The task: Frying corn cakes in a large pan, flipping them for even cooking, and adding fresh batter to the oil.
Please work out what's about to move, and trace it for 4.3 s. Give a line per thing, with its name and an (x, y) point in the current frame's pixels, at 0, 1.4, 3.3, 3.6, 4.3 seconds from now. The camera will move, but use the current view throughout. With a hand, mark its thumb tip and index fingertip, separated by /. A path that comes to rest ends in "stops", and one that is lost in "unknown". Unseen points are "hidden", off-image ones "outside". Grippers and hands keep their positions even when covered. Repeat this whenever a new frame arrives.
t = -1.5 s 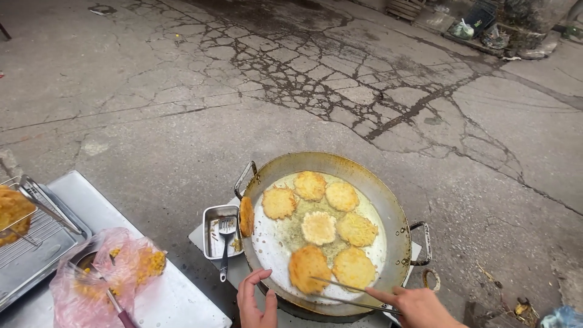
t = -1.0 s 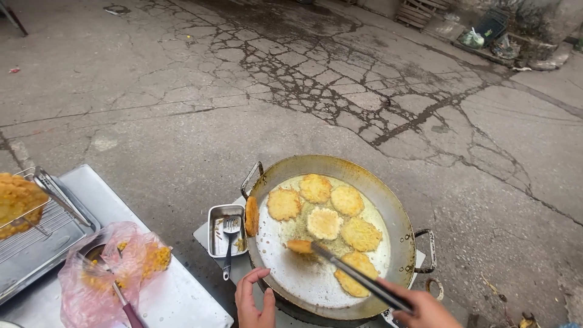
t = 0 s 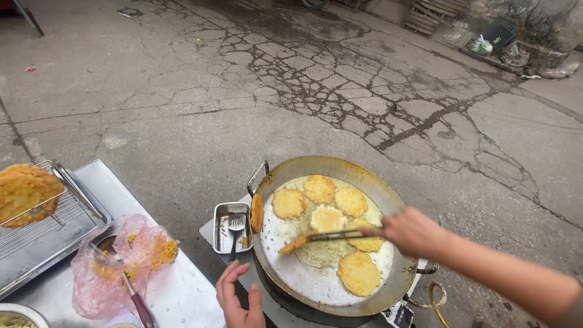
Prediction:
metal tongs: (344, 234) (292, 201) (221, 183) (83, 190) (193, 167)
golden corn cake: (295, 244) (268, 222) outside outside (15, 206)
left hand: (254, 284)/(247, 268) (234, 283)/(228, 270) (239, 272)/(229, 256) unknown
right hand: (389, 229)/(355, 225) (324, 177)/(303, 184) (249, 217)/(244, 190) (136, 192)/(105, 174) (223, 207)/(223, 173)

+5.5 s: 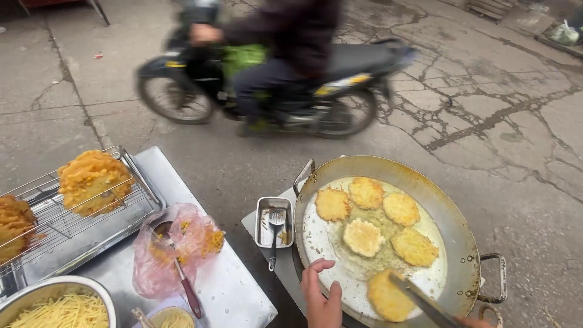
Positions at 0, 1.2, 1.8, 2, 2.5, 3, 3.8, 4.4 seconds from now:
metal tongs: (426, 302) (339, 245) (336, 255) (353, 268) (330, 261) (343, 257) (330, 250) (352, 250)
yellow corn cake: (392, 294) (372, 281) stops
left hand: (335, 287)/(335, 267) (306, 293)/(297, 273) (301, 291)/(291, 270) (295, 294)/(284, 273) (293, 293)/(283, 272) (289, 292)/(279, 271) (291, 296)/(283, 275) (299, 285)/(292, 267)
right hand: (437, 327)/(439, 301) (365, 276)/(353, 248) (347, 286)/(348, 258) (364, 299)/(364, 274) (335, 278)/(340, 257) (351, 290)/(355, 261) (341, 278)/(344, 254) (368, 287)/(363, 252)

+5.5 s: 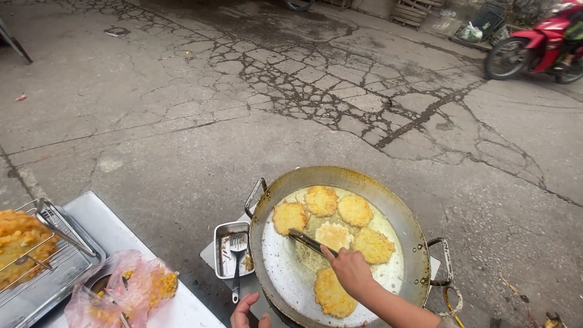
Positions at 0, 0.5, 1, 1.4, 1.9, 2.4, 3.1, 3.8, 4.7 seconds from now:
metal tongs: (314, 244) (338, 271) (344, 225) (327, 233) (385, 327) (399, 306) (406, 283) (392, 287) (393, 269)
yellow corn cake: (335, 292) (335, 292) (335, 292) (335, 292) (335, 292) (322, 279) (316, 280) stops
ragged golden corn cake: (290, 218) (286, 240) (290, 245) stops
yellow corn cake: (321, 200) (321, 200) (320, 203) (305, 209) stops
yellow corn cake: (373, 246) (373, 246) (373, 246) (373, 246) (373, 246) (373, 246) (369, 265) (363, 293) (363, 293)
left hand: (266, 314)/(256, 296) (264, 312)/(254, 295) (268, 320)/(251, 294) (263, 313)/(250, 297) (274, 312)/(264, 296) (275, 316)/(266, 296) (279, 312)/(268, 294) (280, 310)/(268, 295) (272, 316)/(263, 296)
right hand: (346, 263)/(322, 247) (346, 289)/(344, 273) (366, 251)/(356, 226) (354, 256)/(340, 233) outside/(399, 320) outside/(409, 307) (438, 313)/(421, 287) (425, 318)/(407, 286) (405, 290)/(400, 271)

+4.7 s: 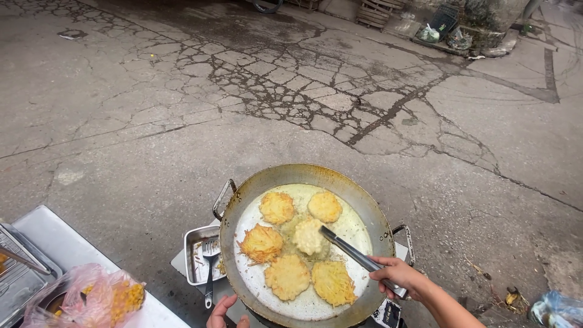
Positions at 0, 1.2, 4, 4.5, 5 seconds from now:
metal tongs: (360, 258) (339, 242) (359, 233) (319, 233) (358, 250)
yellow corn cake: (277, 207) (277, 207) (337, 224) (330, 220) (330, 220)
small pale corn cake: (309, 236) (303, 236) (296, 230) (292, 213) (300, 234)
right hand: (371, 277)/(366, 260) (364, 268)/(354, 243) (387, 246)/(370, 232) (352, 255)/(329, 237) (373, 270)/(363, 251)

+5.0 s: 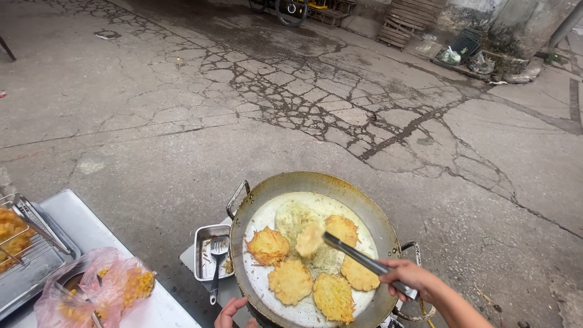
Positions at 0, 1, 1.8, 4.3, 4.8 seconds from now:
metal tongs: (366, 261) (290, 264) (293, 255) hidden hidden
ragged golden corn cake: (269, 247) (269, 247) (263, 228) (346, 229) (346, 229)
left hand: (252, 318)/(246, 300) (256, 327)/(247, 309) outside/(236, 310) unknown
right hand: (380, 283)/(371, 263) (318, 288)/(304, 262) (328, 271)/(307, 257) outside outside

